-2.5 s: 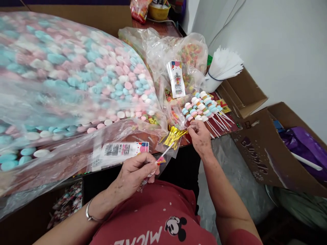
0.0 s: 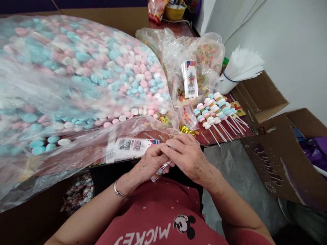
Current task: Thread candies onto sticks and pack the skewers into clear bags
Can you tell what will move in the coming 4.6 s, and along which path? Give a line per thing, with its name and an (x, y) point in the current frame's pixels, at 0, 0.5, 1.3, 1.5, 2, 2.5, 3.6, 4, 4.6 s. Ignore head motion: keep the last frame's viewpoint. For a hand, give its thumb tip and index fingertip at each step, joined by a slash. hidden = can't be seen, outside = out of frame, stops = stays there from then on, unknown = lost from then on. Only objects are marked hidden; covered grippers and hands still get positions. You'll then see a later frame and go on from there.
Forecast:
candy skewer in clear printed bag: (162, 169) (166, 174) (159, 170) (158, 168) (155, 163) (155, 163) (153, 174) (148, 181) (138, 169)
gold twist tie: hidden (178, 166) (168, 162) (168, 162) (164, 153) (159, 147) hidden hidden hidden
left hand: (176, 155)/(170, 160) (177, 165)/(170, 167) (168, 160)/(160, 164) (166, 159)/(159, 162) (163, 152)/(156, 154) (164, 148)/(157, 150) (168, 159)/(162, 157) (166, 176)/(164, 171) (141, 157)/(150, 164)
right hand: (165, 155)/(160, 149) (210, 127)/(203, 126) (199, 133)/(197, 135) (207, 123)/(204, 125) (193, 123)/(188, 123) (166, 149)/(163, 153) (163, 161)/(167, 163) (162, 174)/(165, 174) (149, 152)/(145, 161)

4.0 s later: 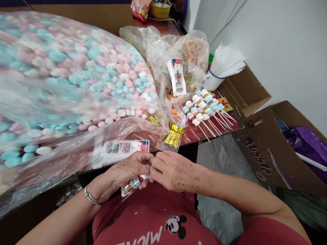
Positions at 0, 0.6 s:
candy skewer in clear printed bag: (137, 182) (122, 170)
left hand: (156, 175)/(155, 170) (124, 158)/(137, 164)
right hand: (151, 174)/(155, 174) (133, 152)/(130, 161)

